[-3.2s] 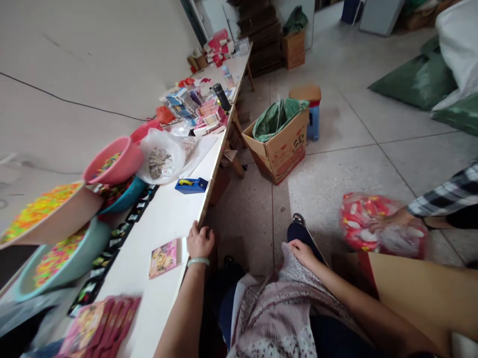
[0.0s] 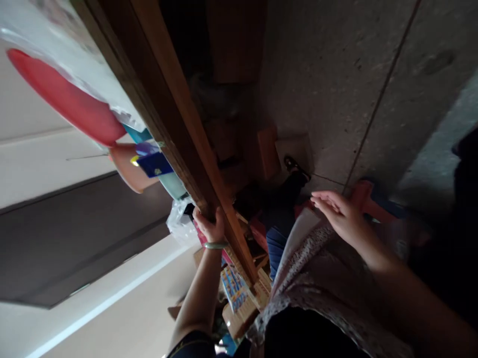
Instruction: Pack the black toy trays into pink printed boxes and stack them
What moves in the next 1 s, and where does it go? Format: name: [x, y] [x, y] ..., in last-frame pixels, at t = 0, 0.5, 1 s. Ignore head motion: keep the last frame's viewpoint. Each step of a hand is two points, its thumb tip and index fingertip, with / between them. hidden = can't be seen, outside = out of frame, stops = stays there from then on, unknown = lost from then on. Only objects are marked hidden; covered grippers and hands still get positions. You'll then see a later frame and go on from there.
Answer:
left hand: [218, 209]/[199, 205] [214, 214]/[194, 213] [213, 214]/[194, 215]
right hand: [315, 200]/[312, 196] [327, 201]/[323, 200] [331, 204]/[325, 201]

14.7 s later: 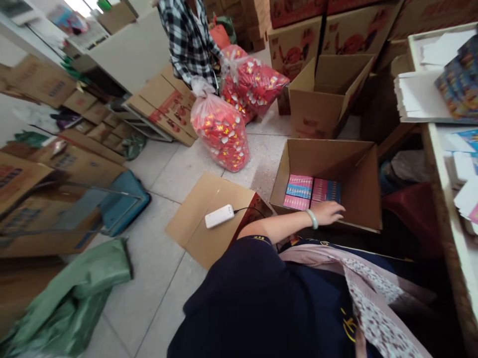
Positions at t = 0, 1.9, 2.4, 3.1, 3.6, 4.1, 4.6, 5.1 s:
closed brown cardboard carton: [217, 221] [216, 223] [213, 250] hidden hidden hidden hidden hidden
left hand: [340, 215]/[341, 210] [190, 245]/[195, 246] unknown

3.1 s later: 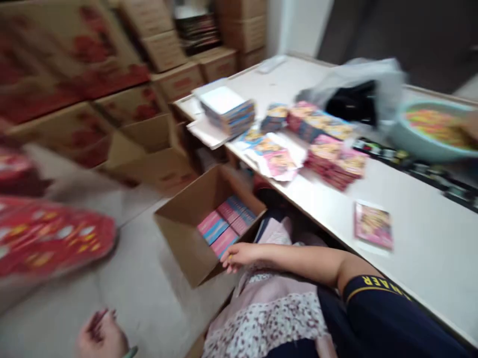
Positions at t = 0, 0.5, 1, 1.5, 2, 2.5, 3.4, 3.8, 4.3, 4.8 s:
pink printed box: [373, 225] [373, 225] [380, 211] [375, 215] [377, 218] [400, 225] [402, 225] [441, 218] [454, 235] [453, 237]
tiny yellow toy piece: hidden hidden [442, 246] [428, 238] [432, 235] stops
left hand: [121, 308]/[113, 305] [356, 211]/[353, 198] [371, 219]/[370, 194] [376, 204]/[369, 186] [372, 205]/[374, 194] [401, 209]/[394, 211] [397, 217]/[403, 218] [417, 204]/[417, 196] [435, 222]/[436, 213] [434, 220]/[432, 208]
right hand: [226, 262]/[226, 265] [440, 256]/[419, 246] [461, 255]/[456, 243] [444, 246]/[438, 236] [399, 215]/[404, 209] [425, 235]/[421, 223] [429, 234]/[422, 226] outside outside outside

